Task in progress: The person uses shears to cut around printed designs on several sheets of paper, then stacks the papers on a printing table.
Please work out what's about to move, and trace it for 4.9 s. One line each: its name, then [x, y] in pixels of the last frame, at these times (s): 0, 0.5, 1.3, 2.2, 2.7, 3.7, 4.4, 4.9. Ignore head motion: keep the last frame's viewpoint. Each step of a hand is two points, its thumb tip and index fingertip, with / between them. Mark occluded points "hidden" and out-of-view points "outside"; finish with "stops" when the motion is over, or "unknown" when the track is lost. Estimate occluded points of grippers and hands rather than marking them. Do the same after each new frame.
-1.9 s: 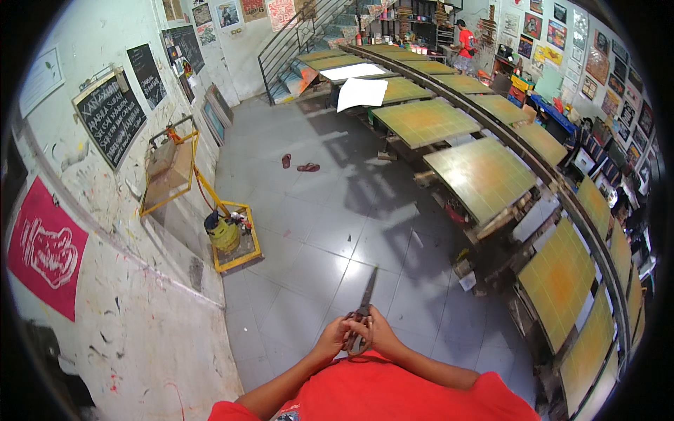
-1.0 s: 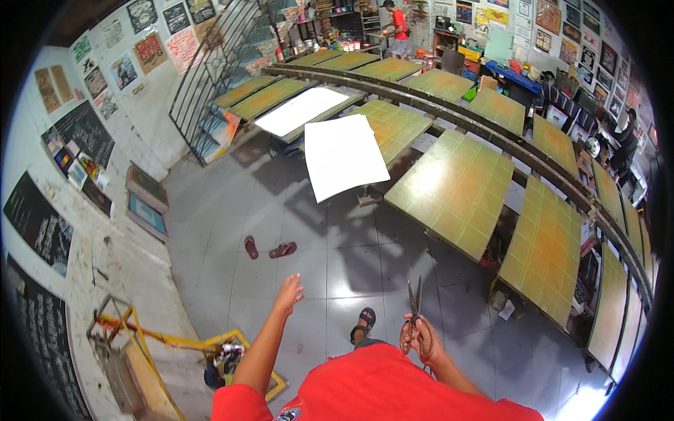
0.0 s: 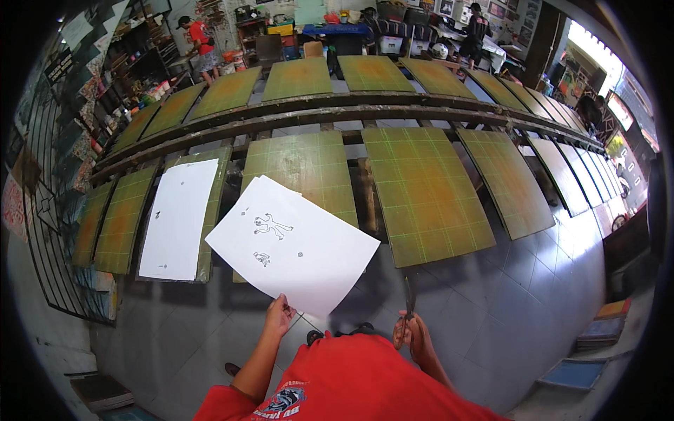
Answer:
large metal shears: [408, 313] [409, 303] [397, 312] [394, 302] [383, 287] [383, 277] [384, 267] [381, 255]
paper sheet with cartoon figures: [293, 246] [318, 233] [341, 234] [351, 234] stops
left hand: [283, 296]/[285, 298] [338, 268]/[341, 270] [357, 274]/[362, 280] [366, 267]/[368, 271] [368, 268]/[371, 277] [369, 272]/[370, 279] stops
right hand: [415, 318]/[402, 315] [410, 308]/[403, 300] [395, 312]/[388, 313] [389, 300]/[386, 311] [377, 280]/[374, 293] [377, 272]/[374, 285] [378, 260]/[375, 277] [377, 247]/[374, 267]

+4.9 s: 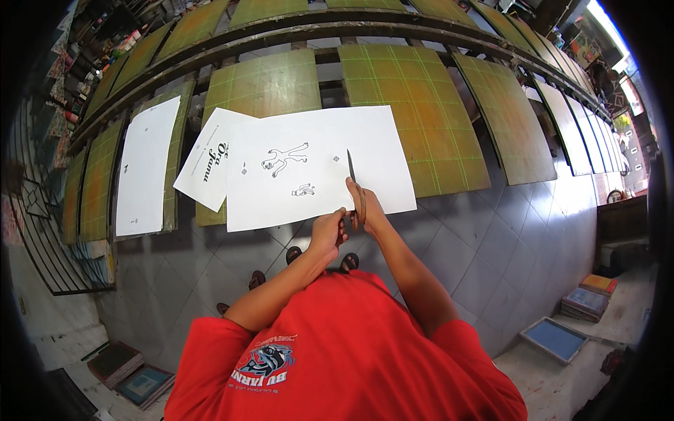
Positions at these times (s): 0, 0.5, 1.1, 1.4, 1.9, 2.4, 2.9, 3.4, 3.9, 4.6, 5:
large metal shears: [355, 187] [353, 174] [353, 162] [355, 152] [354, 141] [353, 133] [360, 132] [377, 131] [375, 151] [291, 194] [325, 219]
paper sheet with cartoon figures: [314, 167] [304, 163] [285, 162] [286, 160] [285, 161] [285, 158] [281, 159] [244, 173] [142, 204] [103, 203] [110, 204]
left hand: [344, 209]/[348, 216] [341, 210]/[345, 216] [340, 207]/[345, 214] [342, 210]/[346, 217] [342, 212]/[346, 220] [342, 213]/[346, 221] [336, 213]/[341, 221] [259, 228]/[264, 235] [98, 215]/[102, 218] [82, 243]/[85, 244] [90, 228]/[84, 230]
right hand: [350, 178]/[348, 201] [349, 165]/[344, 185] [346, 150]/[342, 167] [350, 140]/[344, 158] [350, 127]/[342, 150] [348, 119]/[343, 143] [355, 118]/[351, 137] [381, 123]/[372, 132] [380, 144]/[370, 150] [284, 192]/[289, 192] [315, 217]/[324, 215]

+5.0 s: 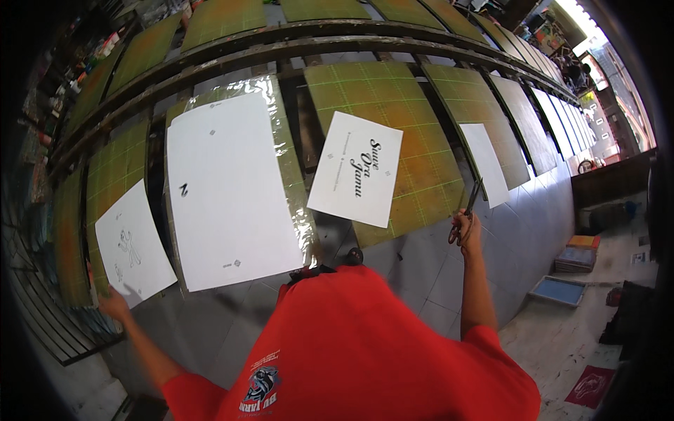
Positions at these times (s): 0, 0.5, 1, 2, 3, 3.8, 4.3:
large metal shears: [467, 214] [491, 212] [488, 209] [423, 231] [365, 261] [366, 223] [368, 194]
blank paper strip: [485, 163] [478, 161] [477, 158] [400, 167] [387, 173] stops
"Suwe Ora Jamu" paper sheet: [357, 168] [360, 168] [348, 165] [129, 249] stops
left hand: [109, 286]/[100, 291] [322, 189]/[301, 166] [305, 174]/[299, 169] [122, 279]/[117, 275] [230, 289]/[216, 259] [214, 281]/[203, 256] [216, 282]/[188, 253]
right hand: [460, 213]/[461, 211] [493, 199]/[492, 205] [489, 199]/[489, 203] [420, 218]/[426, 220] [360, 256]/[365, 255] [365, 226]/[376, 219] [371, 204]/[382, 197]

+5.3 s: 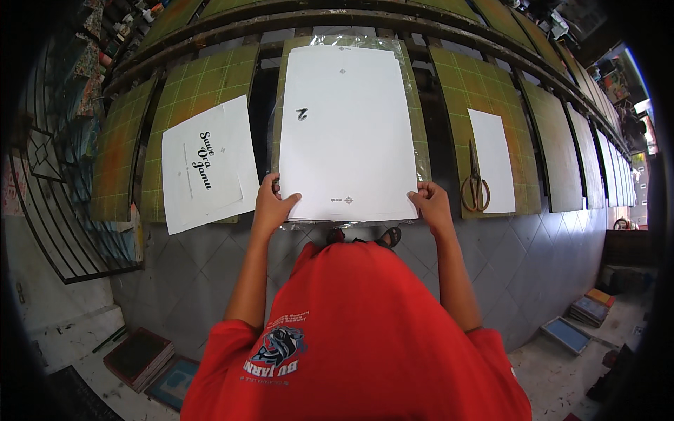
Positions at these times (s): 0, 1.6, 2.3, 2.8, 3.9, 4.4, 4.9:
paper sheet marked "2": [347, 135] [346, 139] [345, 135] [321, 132] [333, 139] [321, 133] [221, 101]
left hand: [298, 198]/[278, 177] [328, 233]/[320, 204] [379, 206]/[382, 176] [264, 156]/[274, 150] [363, 209]/[370, 181] [274, 170]/[270, 161] [146, 162]/[149, 159]
right hand: [409, 196]/[414, 189] [422, 200]/[423, 186] [395, 206]/[401, 169] [420, 214]/[427, 187] [379, 203]/[382, 176] [340, 193]/[342, 162] [405, 203]/[428, 188]

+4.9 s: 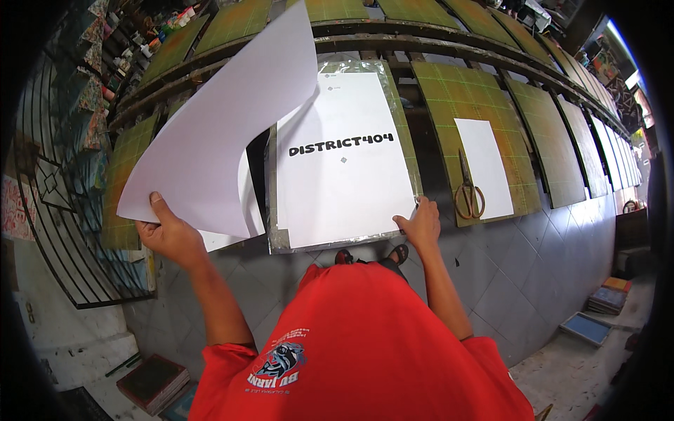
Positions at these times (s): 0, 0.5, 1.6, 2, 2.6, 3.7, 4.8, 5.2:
paper sheet marked "2": [216, 137] [180, 196] [150, 120] [152, 92] [121, 117] [196, 194] stops
"DISTRICT404" paper sheet: [343, 160] [345, 159] [370, 169] [367, 171] [360, 168] [444, 157] [381, 175] [364, 186]
left hand: [152, 194]/[155, 191] [100, 253]/[95, 240] [67, 70]/[66, 60] unknown
right hand: [400, 218]/[421, 201] [406, 215]/[420, 206] [456, 206]/[450, 206] [451, 220]/[451, 212] [440, 221]/[442, 211] [515, 151]/[498, 124] [479, 91]/[480, 77] [473, 205]/[484, 194]

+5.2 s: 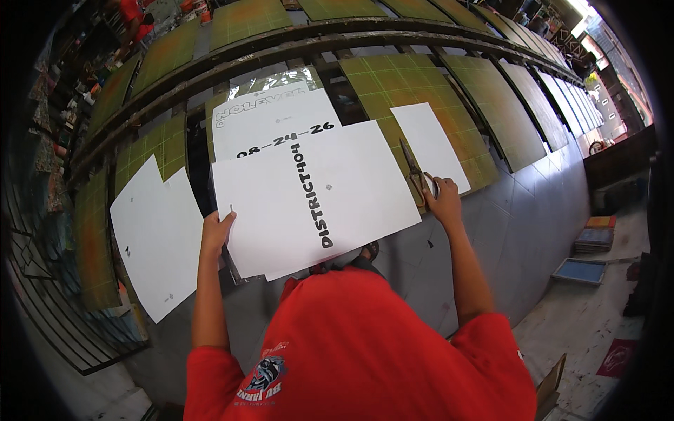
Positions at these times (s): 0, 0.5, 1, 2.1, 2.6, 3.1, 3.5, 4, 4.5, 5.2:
large metal shears: [417, 174] [419, 174] [425, 174] [470, 180] [468, 222] [430, 244] [418, 237] [416, 237] [413, 231] [413, 224]
"DISTRICT404" paper sheet: [314, 197] [321, 194] [322, 193] [357, 192] [357, 183] [360, 179] [358, 182] [359, 181] [362, 184] [367, 192]
left hand: [233, 214]/[233, 215] [285, 257]/[269, 239] [382, 238]/[375, 206] [388, 225]/[393, 226] [381, 218]/[389, 220] [379, 212]/[380, 220] [378, 217]/[379, 224] [379, 218]/[381, 225] [381, 221]/[382, 227] [388, 230]/[389, 235]
right hand: [428, 191]/[437, 178] [425, 196]/[432, 178] [429, 195]/[426, 193] [447, 190]/[457, 190] [461, 233]/[459, 236] [428, 249]/[422, 265] [412, 236]/[407, 255] [412, 237]/[409, 256] [410, 231]/[409, 252] [410, 220]/[407, 244]

